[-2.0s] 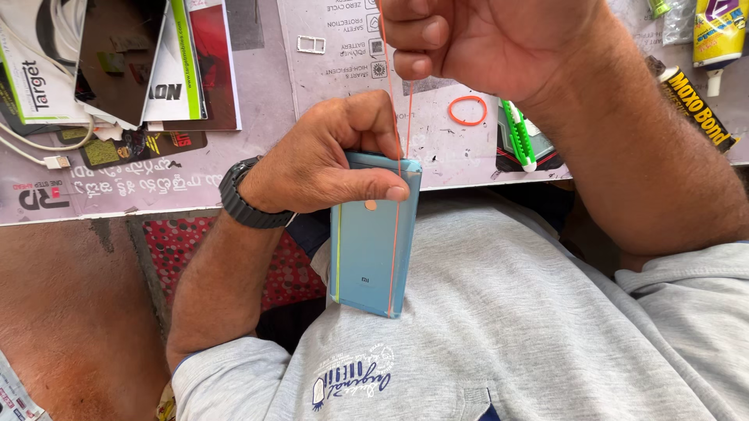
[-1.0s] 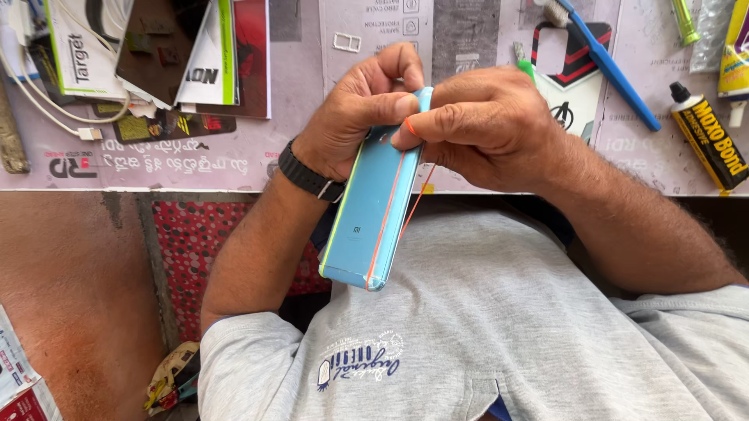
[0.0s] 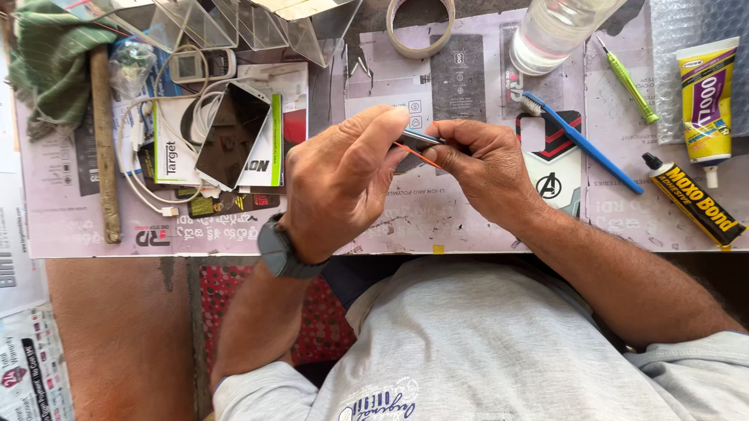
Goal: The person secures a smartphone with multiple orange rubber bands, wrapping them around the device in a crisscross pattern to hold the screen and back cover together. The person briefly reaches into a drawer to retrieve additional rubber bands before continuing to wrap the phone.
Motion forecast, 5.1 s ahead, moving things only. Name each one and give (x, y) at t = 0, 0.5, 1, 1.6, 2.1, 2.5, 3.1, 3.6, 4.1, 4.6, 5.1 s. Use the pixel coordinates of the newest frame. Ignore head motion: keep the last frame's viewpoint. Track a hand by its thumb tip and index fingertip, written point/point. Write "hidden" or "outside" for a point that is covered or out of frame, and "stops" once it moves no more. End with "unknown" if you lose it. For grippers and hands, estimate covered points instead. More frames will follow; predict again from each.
light blue smartphone: (415, 140) (409, 154) (381, 165) (350, 149) (428, 232) (424, 222) (425, 223) (359, 166) (357, 148) (331, 132) (332, 132)
orange rubber band: (419, 156) (414, 163) (405, 138) (386, 156) (459, 195) (466, 191) (434, 196) (401, 160) (391, 166) (385, 157) (379, 171)
left hand: (411, 150)/(402, 112) (402, 158)/(387, 135) (363, 145)/(331, 113) (317, 117)/(277, 82) (436, 215)/(447, 191) (432, 217)/(434, 174) (433, 209)/(438, 183) (344, 122)/(315, 90) (327, 102)/(299, 82) (284, 97)/(256, 73) (286, 88)/(260, 70)
right hand: (427, 152)/(418, 137) (424, 163)/(416, 148) (467, 151)/(451, 142) (487, 189)/(478, 205) (498, 176)/(465, 201) (455, 226)/(439, 170) (430, 223)/(420, 179) (459, 259)/(502, 249) (466, 277)/(475, 258) (495, 279)/(516, 265) (493, 291)/(473, 271)

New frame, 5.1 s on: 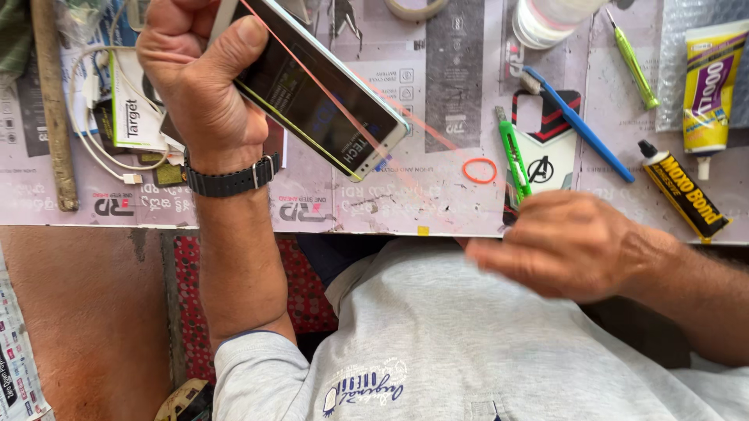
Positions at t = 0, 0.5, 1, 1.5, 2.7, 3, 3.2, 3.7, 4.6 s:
light blue smartphone: (314, 82) (296, 70) (276, 50) (274, 51) (354, 194) (442, 254) (445, 248) (452, 243) (426, 263)
orange rubber band: (369, 131) (370, 117) (381, 126) (397, 125) (487, 207) (460, 234) (470, 226) (474, 218) (446, 266)
left hand: (255, 22)/outside (230, 30)/outside outside (186, 2)/outside (261, 212)/(192, 184) (455, 344)/(476, 352) (469, 335)/(490, 334) (467, 339)/(472, 287) (432, 239)/(437, 207)
right hand: (488, 265)/(468, 245) (529, 279)/(544, 265) (580, 244)/(544, 226) (674, 219)/(560, 163) (634, 208)/(518, 137) (541, 194)/(461, 134) (498, 205)/(460, 130) (478, 207)/(460, 123) (445, 254)/(423, 189)

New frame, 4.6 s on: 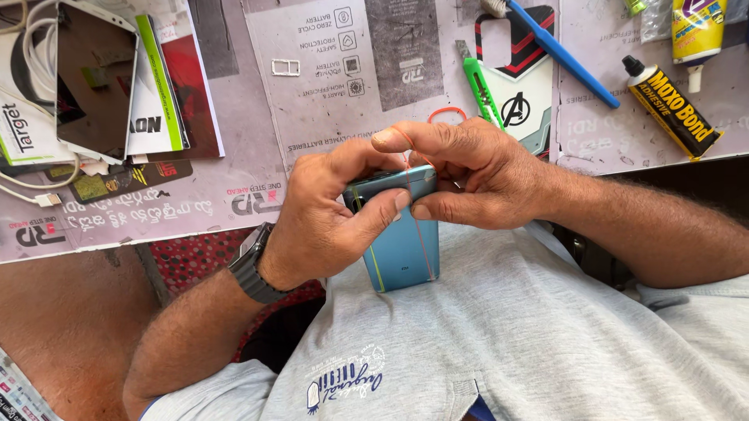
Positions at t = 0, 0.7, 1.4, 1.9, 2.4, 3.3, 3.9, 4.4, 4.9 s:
light blue smartphone: (396, 228) (352, 185) (310, 130) (322, 115) (318, 99) (324, 111) (322, 108) (371, 105) (412, 137)
orange rubber band: (419, 228) (359, 164) (321, 117) (334, 99) (334, 86) (334, 103) (335, 97) (365, 85) (397, 107)
left hand: (399, 198)/(400, 160) (315, 131)/(297, 121) (202, 64)/(172, 64) (210, 56)/(184, 58) (190, 35)/(153, 31) (226, 52)/(200, 49) (226, 42)/(202, 37) (284, 65)/(261, 60) (292, 154)/(314, 72)
right hand: (418, 212)/(379, 140) (431, 233)/(389, 191) (449, 180)/(498, 136) (439, 153)/(508, 132) (456, 147)/(523, 125) (430, 157)/(420, 121) (434, 133)/(425, 126) (441, 106)/(421, 74) (459, 119)/(446, 91)

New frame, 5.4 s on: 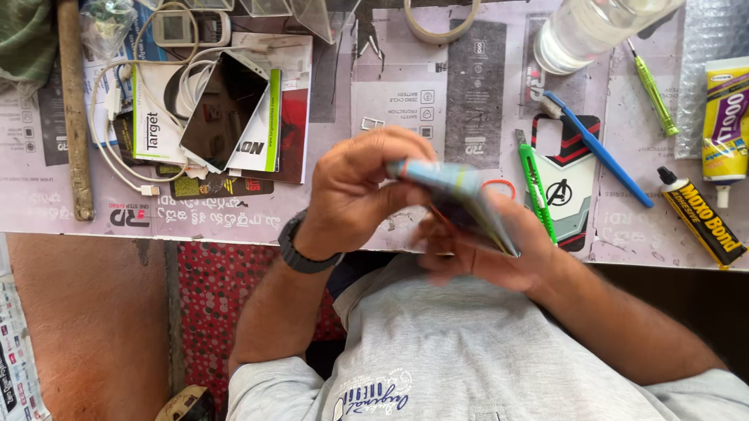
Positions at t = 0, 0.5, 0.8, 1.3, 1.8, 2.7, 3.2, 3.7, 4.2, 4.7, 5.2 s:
light blue smartphone: (459, 205) (440, 209) (439, 221) (441, 222) (441, 222) (394, 124) (398, 102) (401, 107) (383, 94) (379, 95) (391, 110)
orange rubber band: (442, 216) (430, 228) (433, 245) (436, 250) (435, 253) (384, 147) (392, 134) (393, 138) (381, 128) (379, 135) (381, 137)
left hand: (427, 198)/(427, 169) (427, 206)/(387, 173) (428, 202)/(385, 195) (426, 193)/(381, 199) (420, 190)/(380, 197) (337, 79)/(381, 77) (320, 71)/(366, 45) (322, 64)/(375, 54) (298, 70)/(359, 47) (290, 75)/(350, 43) (312, 60)/(368, 63)
right hand: (499, 200)/(430, 207) (475, 249)/(450, 211) (471, 258)/(450, 221) (475, 258)/(452, 205) (474, 259)/(453, 206) (419, 211)/(471, 154) (437, 192)/(458, 177) (440, 195)/(463, 180) (444, 181)/(460, 168) (440, 185)/(454, 176) (433, 200)/(486, 128)

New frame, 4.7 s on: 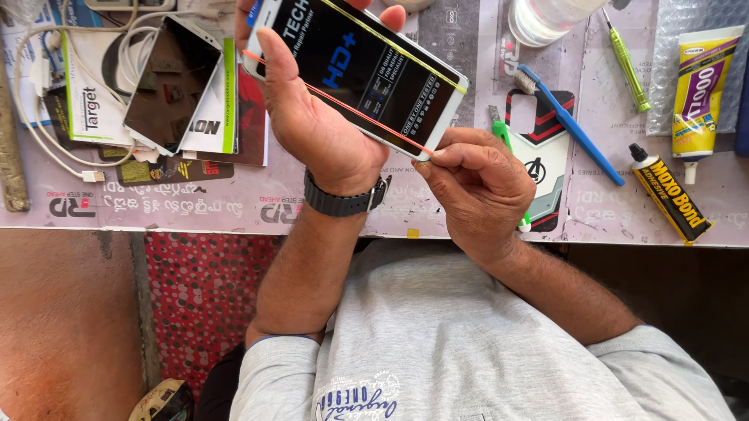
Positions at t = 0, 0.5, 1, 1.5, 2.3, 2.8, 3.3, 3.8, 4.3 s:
light blue smartphone: (357, 68) (371, 86) (394, 92) (405, 135) (391, 126) (399, 155) (411, 136) (424, 143) (403, 191)
orange rubber band: (357, 113) (359, 115) (369, 122) (396, 171) (413, 152) (402, 191) (392, 198) (471, 142) (411, 223)
orange rubber band: (467, 172) (467, 172) hidden hidden (481, 164) (439, 142) (422, 153) (414, 187) (492, 157)
left hand: (255, 41)/(324, 6) (280, 25)/(345, 32) (389, 107)/(380, 61) (355, 130)/(359, 58) (375, 144)/(388, 125) (407, 168)/(421, 145) (429, 175)/(417, 141) (409, 173)/(410, 164) (390, 210)/(385, 184)
right hand: (422, 168)/(437, 159) (417, 184)/(473, 106) (447, 160)/(441, 119) (456, 160)/(444, 142) (495, 156)/(504, 154) (454, 149)/(471, 119) (442, 163)/(461, 134) (419, 196)/(423, 204) (481, 177)/(477, 131)

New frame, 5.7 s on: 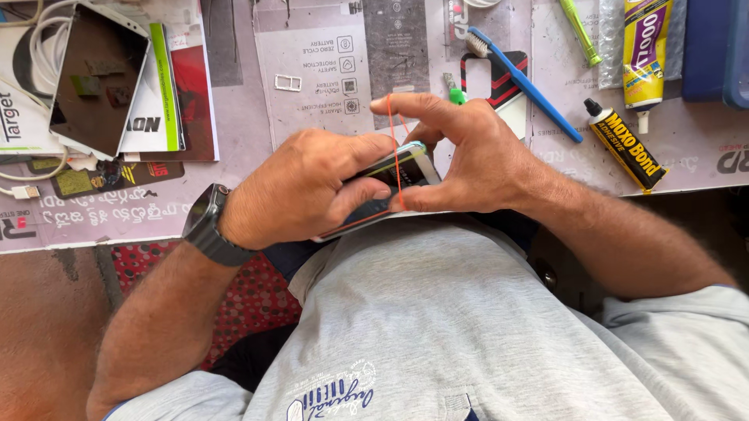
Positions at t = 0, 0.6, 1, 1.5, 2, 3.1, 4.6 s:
light blue smartphone: (377, 193) (349, 121) (312, 97) (329, 95) (395, 198) (325, 130) (360, 212)
orange rubber band: (357, 223) (368, 148) (334, 127) (347, 130) (429, 179) (317, 69) (364, 240)
orange rubber band: (394, 146) (385, 137) (383, 135) (424, 141) (442, 195) (379, 130) (397, 196)
left hand: (382, 193)/(397, 155) (361, 117)/(358, 56) (311, 89)/(303, 24) (329, 109)/(304, 46) (423, 232)/(432, 195) (326, 102)/(325, 54) (382, 195)/(383, 181)
right hand: (401, 206)/(383, 101) (413, 220)/(445, 209) (459, 252)/(473, 240) (642, 191)/(515, 134) (454, 224)/(431, 141) (486, 266)/(492, 244) (463, 252)/(411, 194)

